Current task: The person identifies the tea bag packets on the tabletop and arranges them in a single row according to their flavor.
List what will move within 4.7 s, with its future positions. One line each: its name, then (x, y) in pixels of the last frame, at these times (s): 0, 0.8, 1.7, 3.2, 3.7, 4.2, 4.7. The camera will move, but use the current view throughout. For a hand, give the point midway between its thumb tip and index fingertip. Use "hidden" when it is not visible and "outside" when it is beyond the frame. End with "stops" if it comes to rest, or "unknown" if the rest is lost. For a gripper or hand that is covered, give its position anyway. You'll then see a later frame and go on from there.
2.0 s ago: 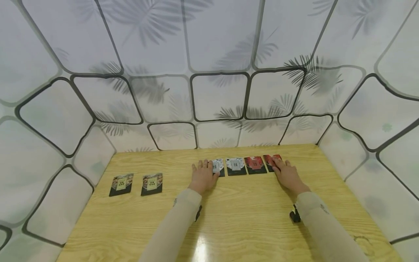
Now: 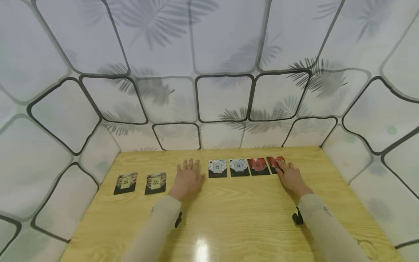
yellow-green and black tea packet: (156, 183) (156, 183) (157, 184) hidden (186, 174) (193, 172) (196, 171)
left hand: (202, 167) (157, 180) (154, 182) unknown

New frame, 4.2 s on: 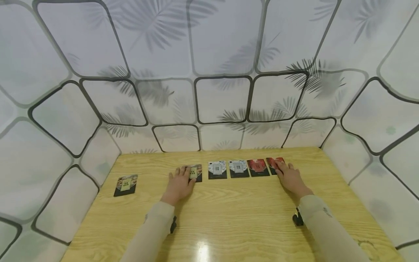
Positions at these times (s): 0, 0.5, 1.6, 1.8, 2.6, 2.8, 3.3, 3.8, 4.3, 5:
left hand: (192, 172) (195, 171) (196, 170) (196, 170) (188, 169) (177, 170) (146, 172) (125, 182) (125, 185) (128, 184)

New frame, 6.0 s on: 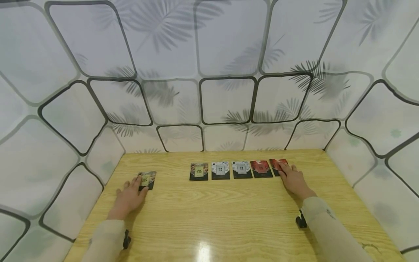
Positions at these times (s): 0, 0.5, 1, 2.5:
yellow-green and black tea packet: (146, 181) (152, 180) (158, 179) (173, 176)
left hand: (144, 181) (150, 180) (157, 179) (172, 176)

